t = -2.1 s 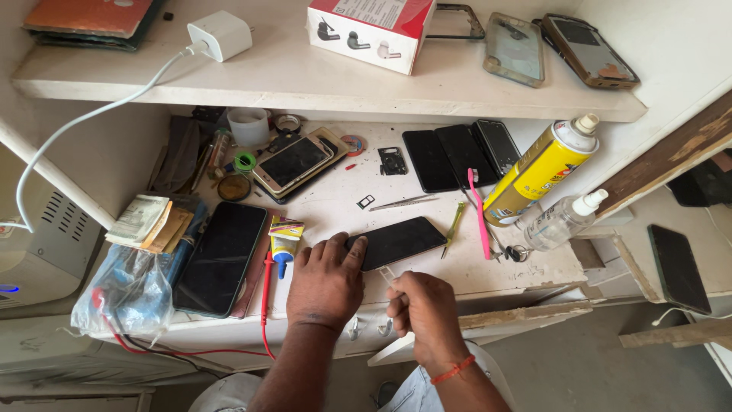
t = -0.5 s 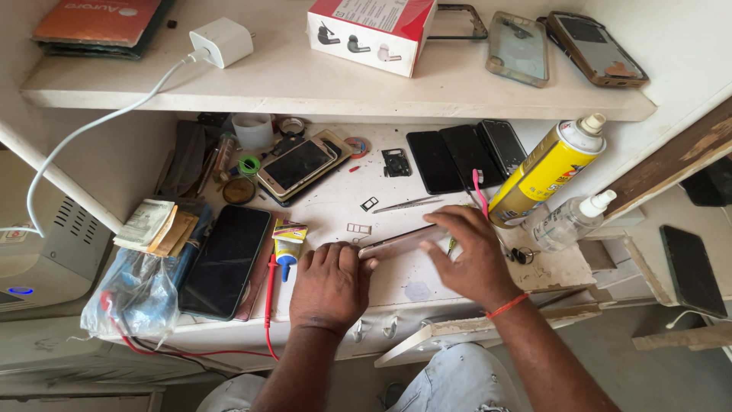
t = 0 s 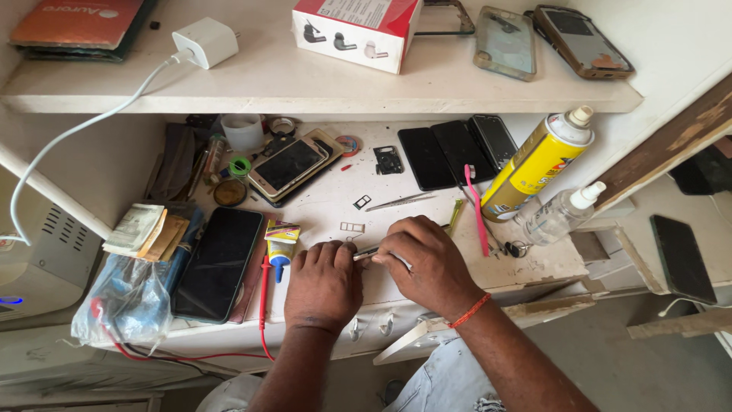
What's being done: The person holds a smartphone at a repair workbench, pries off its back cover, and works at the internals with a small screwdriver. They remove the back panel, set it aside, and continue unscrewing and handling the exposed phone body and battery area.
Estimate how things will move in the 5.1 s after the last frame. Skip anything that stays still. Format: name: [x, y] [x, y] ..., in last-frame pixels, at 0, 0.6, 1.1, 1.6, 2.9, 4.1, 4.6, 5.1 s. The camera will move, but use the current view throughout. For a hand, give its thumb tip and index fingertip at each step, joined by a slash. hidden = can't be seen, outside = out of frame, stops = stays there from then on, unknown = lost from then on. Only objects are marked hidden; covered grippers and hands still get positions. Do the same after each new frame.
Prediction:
thin metal pry tool: [400, 261] [364, 254] [361, 255] [362, 253] [388, 252] [413, 241] [421, 235] [432, 228]
right hand: [379, 258]/[386, 252] [377, 256]/[380, 250] [365, 260]/[376, 253] [371, 253]/[376, 251] [363, 255]/[384, 249] [384, 251]/[405, 235] [396, 246]/[417, 230] [410, 243]/[432, 222]

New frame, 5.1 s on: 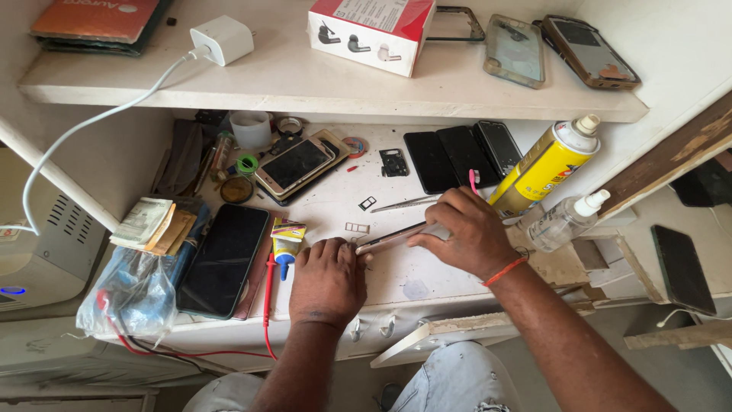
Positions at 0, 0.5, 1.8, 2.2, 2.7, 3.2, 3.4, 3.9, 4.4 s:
thin metal pry tool: [436, 231] [444, 226] [451, 212] [450, 210] [444, 210] [447, 213] stops
right hand: [413, 245]/[435, 226] [416, 242]/[445, 223] [425, 230]/[453, 213] [423, 222]/[450, 214] [425, 217]/[442, 209] [421, 221]/[441, 208] [421, 221]/[441, 209] [419, 224]/[438, 212] [417, 230]/[433, 219]

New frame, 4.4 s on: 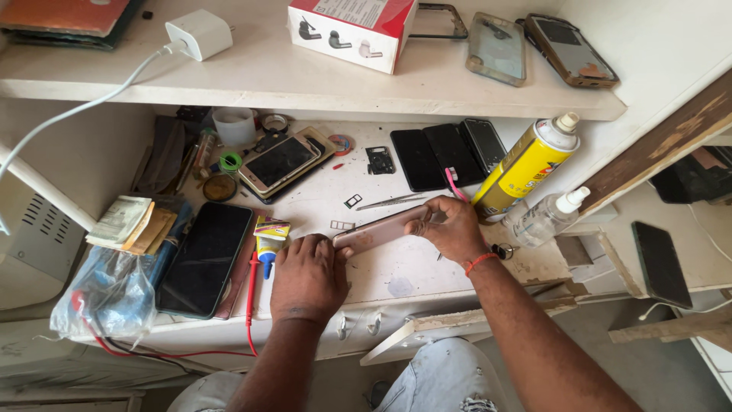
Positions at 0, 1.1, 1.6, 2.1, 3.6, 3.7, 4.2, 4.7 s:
rose-gold smartphone: [380, 231] [383, 234] [382, 235] [382, 236] [384, 238] [384, 240] [379, 244] [373, 249]
thin metal pry tool: [435, 215] [443, 223] [438, 229] [434, 232] [436, 233] [436, 233] [429, 240] [396, 256]
left hand: [347, 250]/[331, 250] [348, 255]/[336, 247] [347, 254]/[336, 244] [347, 254]/[336, 243] [354, 255]/[339, 243] [356, 256]/[339, 241] [360, 259]/[337, 248] [361, 262]/[340, 250]
right hand: [405, 228]/[421, 217] [404, 237]/[437, 214] [408, 236]/[436, 221] [409, 232]/[429, 226] [414, 235]/[415, 228] [415, 237]/[414, 230] [404, 245]/[417, 232] [375, 258]/[384, 245]

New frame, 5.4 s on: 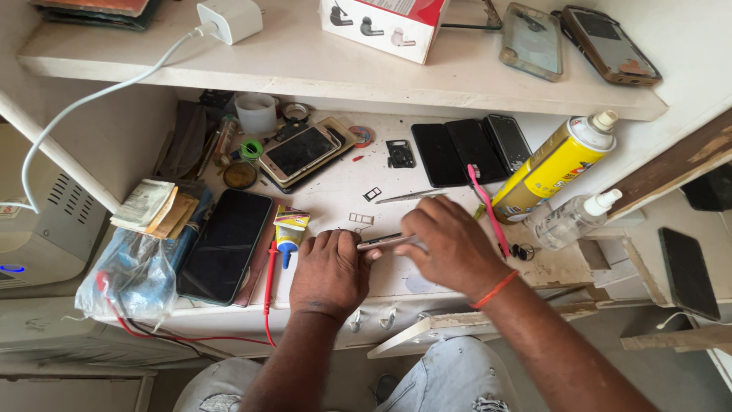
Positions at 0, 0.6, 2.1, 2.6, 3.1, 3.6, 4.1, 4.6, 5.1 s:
thin metal pry tool: [416, 243] [451, 232] [460, 229] [459, 221] [452, 227] [443, 233] [447, 216] [447, 217] [456, 236]
right hand: [400, 249]/[415, 235] [430, 237]/[448, 228] [433, 234]/[437, 222] [427, 234]/[443, 212] [433, 235]/[452, 222] [416, 232]/[434, 220] [421, 224]/[436, 207] [422, 226]/[440, 207] [429, 242]/[452, 230]

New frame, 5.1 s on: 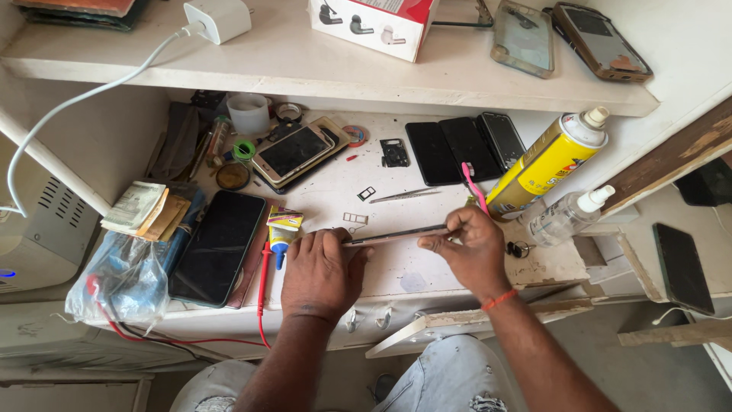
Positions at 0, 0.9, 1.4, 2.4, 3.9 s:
rose-gold smartphone: [395, 236] [392, 242] [388, 238] [383, 235] [385, 257]
left hand: [370, 252]/[343, 238] [374, 253]/[336, 235] [372, 252]/[334, 235] [372, 259]/[341, 245] [397, 232]/[393, 226]
right hand: [425, 241]/[447, 229] [417, 247]/[445, 244] [412, 241]/[439, 230] [423, 239]/[441, 225] [408, 224]/[423, 226]

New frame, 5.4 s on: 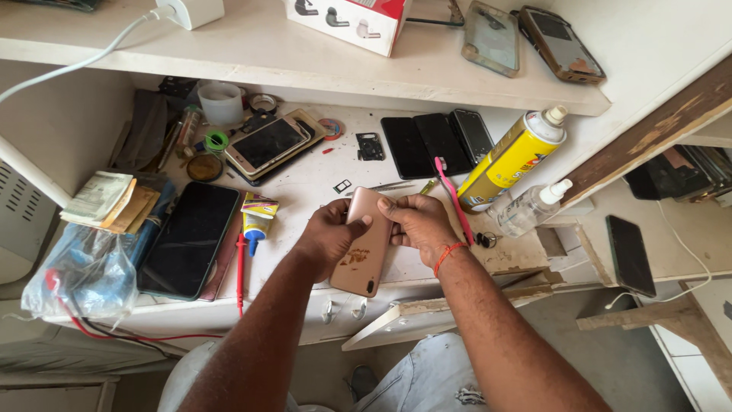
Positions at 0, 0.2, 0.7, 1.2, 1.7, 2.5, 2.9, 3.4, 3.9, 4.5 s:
rose-gold smartphone: [364, 243] [364, 243] [361, 233] [358, 230] [353, 228] [355, 227] [353, 228] [352, 226] [349, 221] [343, 217]
left hand: [372, 218]/[368, 212] [372, 217]/[367, 210] [362, 207]/[361, 202] [356, 204]/[352, 198] [352, 202]/[349, 198] [348, 201]/[346, 195] [348, 203]/[344, 196] [343, 200]/[342, 196] [340, 199]/[337, 195] [328, 196]/[322, 195]
right hand: [383, 203]/[391, 211] [383, 202]/[391, 215] [369, 212]/[380, 222] [361, 223]/[375, 228] [360, 217]/[376, 239] [364, 234]/[376, 241] [363, 235]/[378, 254] [366, 234]/[383, 262] [362, 253]/[388, 267] [364, 245]/[386, 251]

